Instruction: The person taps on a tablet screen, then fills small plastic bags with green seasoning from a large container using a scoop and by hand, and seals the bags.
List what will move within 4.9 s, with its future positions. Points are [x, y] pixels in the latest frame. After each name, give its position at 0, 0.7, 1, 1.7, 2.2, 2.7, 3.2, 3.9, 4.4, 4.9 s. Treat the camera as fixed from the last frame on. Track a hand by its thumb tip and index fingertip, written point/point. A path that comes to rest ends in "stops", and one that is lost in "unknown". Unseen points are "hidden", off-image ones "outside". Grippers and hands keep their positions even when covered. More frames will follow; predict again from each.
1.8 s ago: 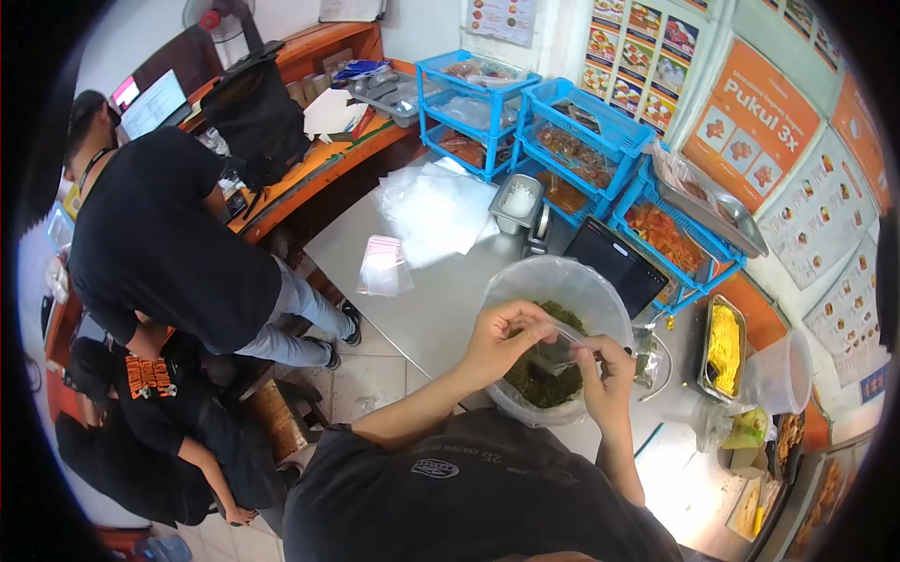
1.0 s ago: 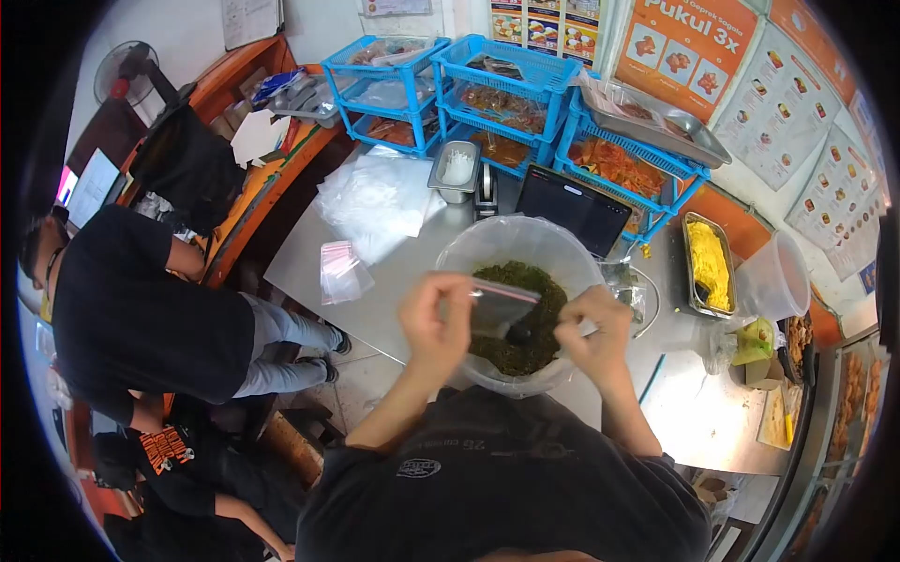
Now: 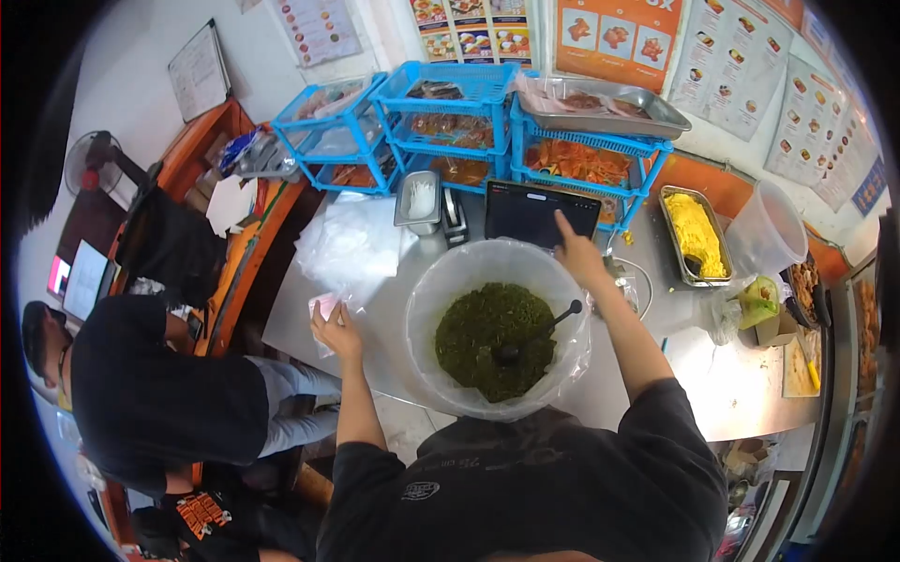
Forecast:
small clear zip bag: [328, 309] [464, 318] [480, 321] [480, 329] [503, 330] [492, 335] [508, 327] [505, 346] [484, 340] [466, 338]
left hand: [343, 307]/[338, 302] [451, 304]/[450, 293] [478, 316]/[479, 311] [474, 331]/[469, 328] [481, 338]/[486, 331] [480, 350]/[486, 343] [503, 357]/[494, 359] [512, 373]/[492, 318] [506, 349]/[479, 321] [495, 345]/[452, 315]
right hand: [564, 246]/[566, 212] [553, 249]/[554, 220] [547, 266]/[547, 237] [545, 255]/[541, 230] [548, 256]/[545, 266] [509, 346]/[511, 342] [501, 362]/[512, 363] [513, 359]/[525, 362] [497, 368]/[495, 350] [489, 362]/[489, 353]

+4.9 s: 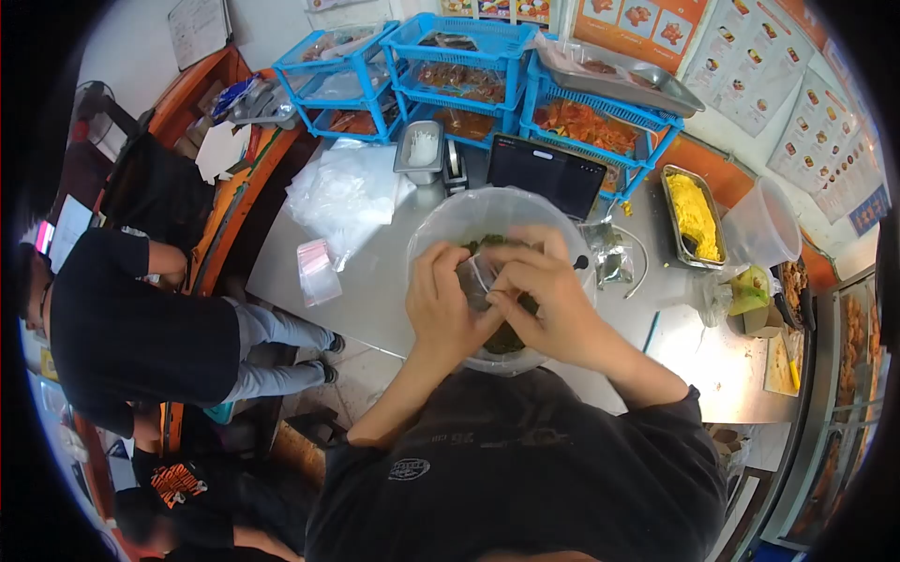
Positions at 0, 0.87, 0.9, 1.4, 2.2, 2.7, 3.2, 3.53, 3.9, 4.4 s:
small clear zip bag: [478, 278] [442, 261] [440, 259] [427, 250] [429, 252] [430, 254] [404, 255] [410, 255] stops
black long-handled scoop: [579, 263] [579, 263] [579, 263] hidden hidden hidden [506, 258] [520, 236] [505, 234] [480, 301]
left hand: [506, 289]/[466, 252] [461, 273]/[418, 247] [459, 272]/[419, 247] [453, 260]/[425, 238] [432, 269]/[417, 228] [431, 256]/[412, 242] [415, 259]/[409, 234] [419, 258]/[415, 237] [426, 257]/[417, 236] [429, 257]/[416, 232]
right hand: [501, 305]/[502, 295] [493, 258]/[486, 234] [501, 262]/[492, 237] [554, 270]/[553, 264] [530, 242]/[535, 238] [532, 251]/[547, 246] [524, 251]/[523, 251] [485, 274]/[484, 273] [495, 287]/[491, 285] [496, 288]/[483, 295]

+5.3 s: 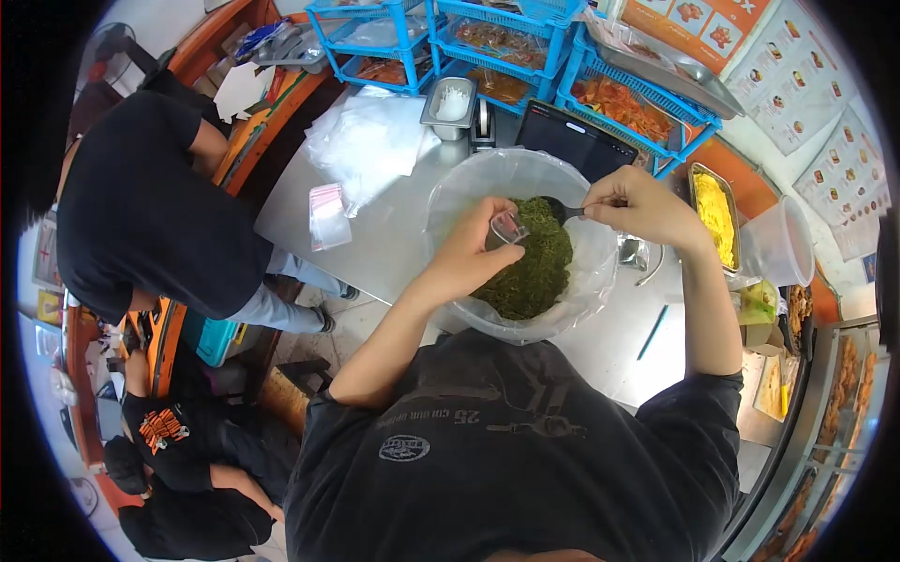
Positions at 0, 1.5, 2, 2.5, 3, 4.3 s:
small clear zip bag: [506, 230] [502, 235] [520, 254] [530, 235] [522, 251] [438, 236]
black long-handled scoop: [565, 211] [473, 188] stops
left hand: [518, 251]/[511, 208] [528, 254]/[495, 201] [523, 269]/[510, 196] [517, 254]/[514, 203] [509, 238]/[513, 232] [464, 213]/[464, 218]
right hand: [594, 214]/[588, 214] [537, 264]/[514, 243] [542, 251]/[537, 243] [554, 248]/[552, 240] [554, 252]/[554, 250] [566, 262]/[571, 248]

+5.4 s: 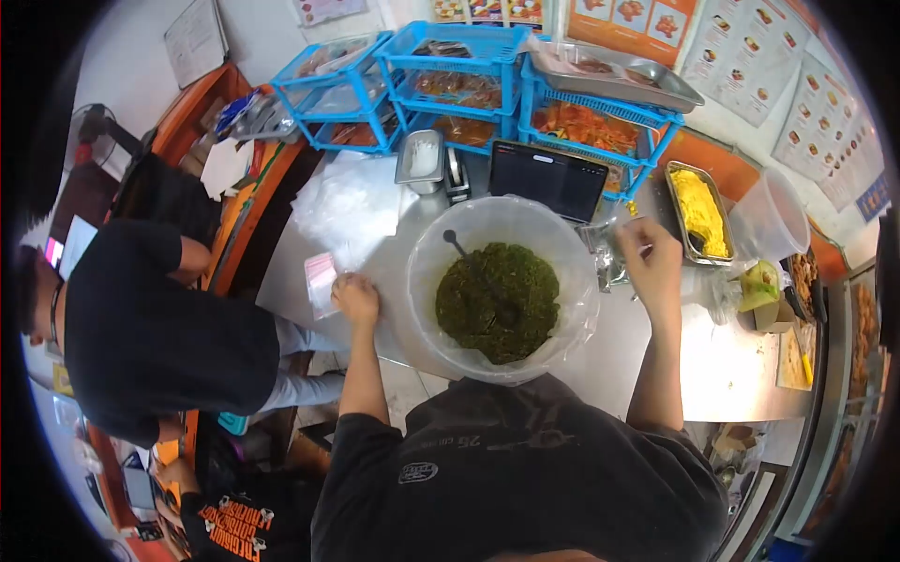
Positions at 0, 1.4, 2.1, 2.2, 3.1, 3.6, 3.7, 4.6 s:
small clear zip bag: [325, 282] [403, 243] [488, 285] [481, 284] [526, 300] [501, 323] [505, 323] [505, 315]
left hand: [367, 283]/[363, 277] [388, 236]/[366, 214] [448, 278]/[442, 253] [444, 281]/[439, 254] [511, 324]/[496, 346] [492, 326]/[488, 328] [492, 342]/[492, 346] [504, 320]/[475, 285]
right hand: [624, 229]/[628, 232] [559, 258]/[561, 241] [501, 289]/[495, 266] [499, 292]/[492, 263] [515, 313]/[517, 297] [500, 324]/[495, 317] [506, 324]/[500, 325] [488, 323]/[494, 302]

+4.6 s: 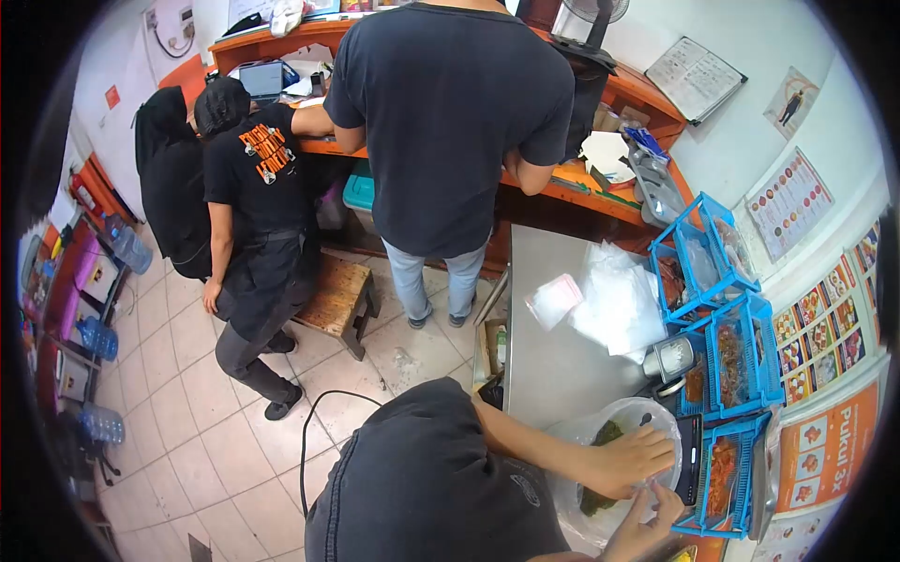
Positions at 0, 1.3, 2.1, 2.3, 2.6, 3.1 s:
small clear zip bag: [648, 493] [652, 446] stops
left hand: [630, 491]/[662, 466] [635, 476]/[662, 443] [632, 474]/[661, 445] [637, 473]/[666, 437] stops
right hand: [651, 487]/[660, 484] [658, 494]/[673, 497] [648, 493]/[648, 497] stops

